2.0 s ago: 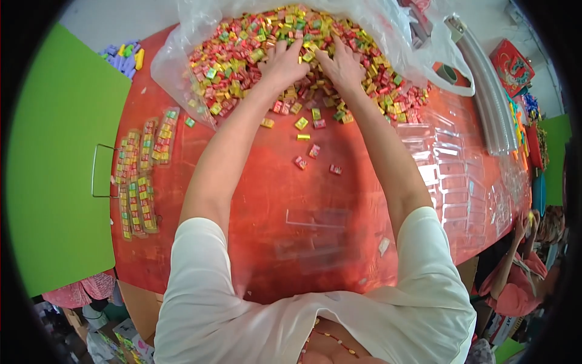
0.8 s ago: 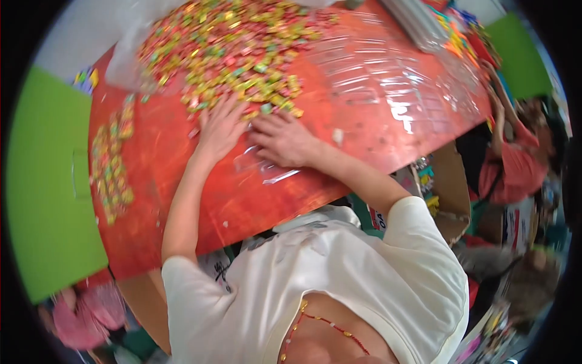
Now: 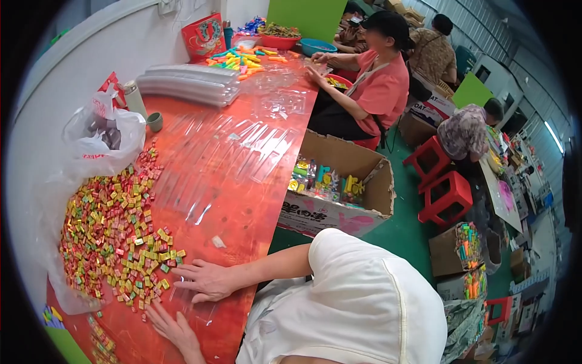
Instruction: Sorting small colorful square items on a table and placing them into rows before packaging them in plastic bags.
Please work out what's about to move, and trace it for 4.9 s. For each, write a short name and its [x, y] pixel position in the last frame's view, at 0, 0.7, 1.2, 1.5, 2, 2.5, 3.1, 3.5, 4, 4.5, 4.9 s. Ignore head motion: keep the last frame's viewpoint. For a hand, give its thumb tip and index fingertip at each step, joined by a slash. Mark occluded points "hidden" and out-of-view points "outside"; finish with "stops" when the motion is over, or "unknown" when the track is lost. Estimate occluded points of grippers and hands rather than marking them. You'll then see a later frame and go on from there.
clear plastic tray: [199, 288] [199, 288] [199, 288] [199, 288] [199, 288] [199, 304] hidden hidden hidden hidden hidden
left hand: [175, 313]/[152, 301] [187, 312]/[167, 299] [180, 316]/[161, 303] [180, 317]/[161, 305] [178, 321]/[160, 310] [199, 328]/[183, 320] [148, 318]/[130, 309] [151, 302]/[139, 288] [155, 317]/[145, 307] [160, 326]/[146, 322] [165, 325]/[157, 325]
right hand: [195, 302]/[176, 282] [194, 296]/[176, 284] [192, 298]/[174, 289] [198, 285]/[183, 274] [206, 271]/[190, 261] [208, 299]/[192, 296] [193, 304]/[183, 297] [193, 304]/[185, 296] [195, 292]/[184, 289] [163, 301]/[154, 297] [166, 305]/[160, 302]

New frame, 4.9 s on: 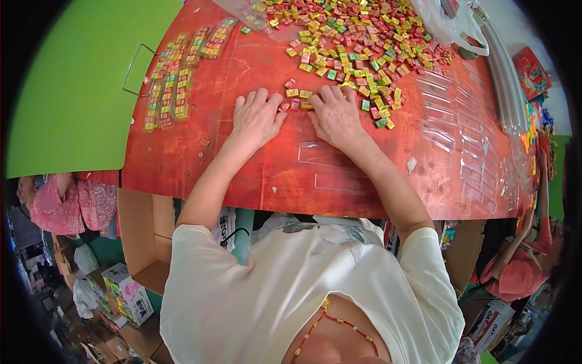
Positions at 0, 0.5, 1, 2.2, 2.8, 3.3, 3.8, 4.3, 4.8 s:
row of yellow and red candies: hidden hidden [278, 116] [293, 111] [287, 113] stops
left hand: [281, 114]/[277, 103] [271, 113]/[264, 108] [273, 126]/[271, 105] [286, 114]/[284, 96] [307, 72]/[295, 62] [257, 98]/[251, 92] [271, 122]/[270, 102] [307, 118]/[309, 101] [263, 118]/[261, 91]
right hand: [312, 113]/[314, 104] [301, 114]/[305, 109] [299, 115]/[301, 102] [329, 88]/[330, 83] [322, 114]/[322, 105] [314, 113]/[313, 103] [334, 79]/[338, 71] [336, 81]/[335, 70] [337, 75]/[336, 70]

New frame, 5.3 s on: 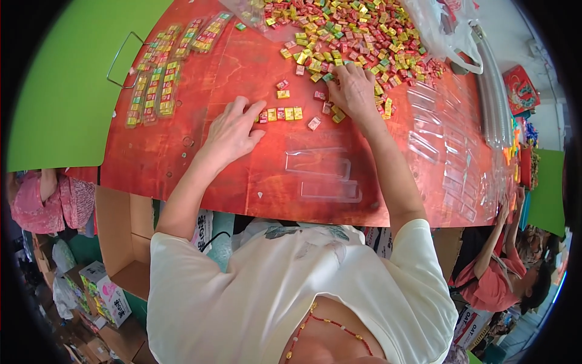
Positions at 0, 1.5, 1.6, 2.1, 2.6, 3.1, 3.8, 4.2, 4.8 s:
clear plastic tray: [316, 159] [316, 159] [316, 159] [316, 159] [322, 142] [317, 141] stops
row of yellow and red candies: [279, 115] [288, 112] [290, 113] [317, 130] [320, 136] [314, 138] [310, 142] [309, 142] [303, 143]
left hand: [259, 133]/[260, 103] [271, 127]/[271, 103] [273, 125]/[274, 104] [303, 139]/[305, 123] [291, 140]/[292, 115] [306, 161]/[302, 124] [299, 153]/[299, 125] [300, 153]/[300, 125] [297, 155]/[294, 117]
right hand: [330, 81]/[335, 73] [307, 116]/[312, 108] [304, 118]/[308, 109] [335, 133]/[330, 119] [348, 135]/[348, 122] [326, 143]/[320, 130] [314, 147]/[315, 135] [313, 142]/[315, 131] [304, 149]/[304, 135]

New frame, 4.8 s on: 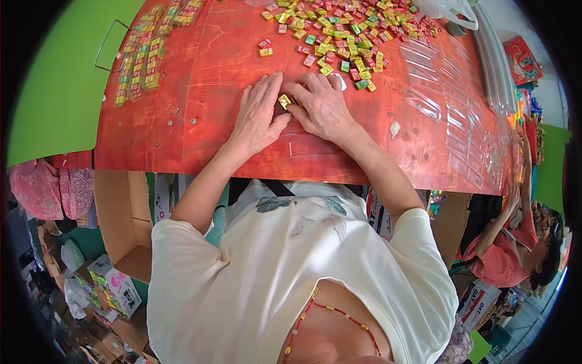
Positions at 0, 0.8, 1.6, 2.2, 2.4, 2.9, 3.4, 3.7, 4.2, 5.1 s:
clear plastic tray: [300, 98] [302, 98] [318, 88] [321, 86] [322, 85] [317, 83] [305, 73] [305, 65] [302, 65] [324, 68]
row of yellow and red candies: [289, 100] [296, 100] [317, 88] [319, 86] [319, 86] [316, 83] hidden hidden hidden [322, 69]
left hand: [285, 114]/[279, 75] [287, 114]/[286, 80] [302, 118]/[296, 80] [308, 101]/[306, 81] [308, 101]/[306, 84] [305, 95]/[306, 68] [290, 90]/[295, 68] [285, 86]/[294, 66] [285, 80]/[293, 63] [301, 80]/[311, 55]
right hand: [292, 107]/[290, 92] [300, 104]/[297, 93] [344, 90]/[342, 77] [325, 93]/[323, 73] [324, 93]/[323, 74] [325, 94]/[324, 75] [312, 86]/[308, 77] [305, 83]/[301, 74] [303, 84]/[303, 76] [335, 73]/[330, 58]

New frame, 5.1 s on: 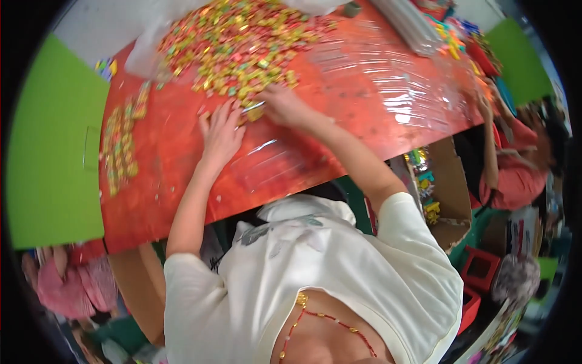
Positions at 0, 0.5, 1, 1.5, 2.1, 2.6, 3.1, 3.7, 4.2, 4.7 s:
clear plastic tray: [250, 111] [245, 118] [246, 118] [250, 115] [228, 132] [156, 140] stops
row of yellow and red candies: [250, 112] [245, 119] [246, 118] [250, 115] [230, 130] [156, 137] [155, 145] stops
left hand: [241, 128]/[238, 106] [243, 133]/[243, 126] [245, 134]/[247, 131] [248, 129]/[244, 113] [233, 142]/[230, 122] [177, 140]/[164, 126] [229, 118]/[228, 104] [225, 136]/[223, 123] [239, 135]/[236, 123] [236, 134]/[230, 123]
right hand: [263, 110]/[253, 101] [258, 122]/[248, 110] [254, 119]/[250, 112] [275, 104]/[269, 96] [274, 116]/[264, 106] [273, 111]/[267, 99] [259, 114]/[251, 107] [239, 128]/[239, 119] [253, 122]/[247, 112] [247, 105]/[246, 95]

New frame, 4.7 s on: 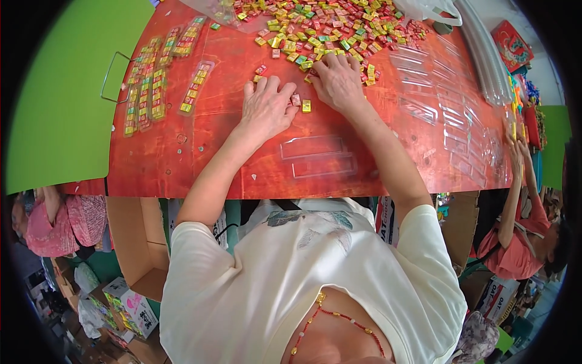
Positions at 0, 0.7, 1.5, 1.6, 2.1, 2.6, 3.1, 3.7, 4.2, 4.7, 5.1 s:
clear plastic tray: [311, 147] [311, 147] [311, 147] [311, 147] [311, 147] [311, 147] [311, 147] [313, 145] [305, 133] [256, 100] [197, 75]
row of red, yellow and green candies: [299, 103] [299, 99] [298, 100] [298, 100] [298, 100] [299, 98] [312, 139] [313, 147] [302, 134] [264, 97] [200, 70]
left hand: [293, 106]/[290, 91] [298, 106]/[297, 91] [265, 89]/[253, 75] [263, 87]/[251, 76] [266, 106]/[261, 96] [284, 111]/[285, 89] [299, 144]/[301, 130] [300, 160]/[298, 125] [296, 152]/[293, 117] [261, 113]/[258, 91] [205, 85]/[196, 68]
right hand: [315, 78]/[318, 67] [316, 87]/[322, 77] [332, 102]/[330, 90] [335, 102]/[333, 90] [338, 97]/[337, 86] [316, 106]/[313, 88] [328, 144]/[324, 128] [337, 149]/[337, 139] [324, 152]/[314, 139] [340, 143]/[335, 129] [347, 132]/[347, 115]

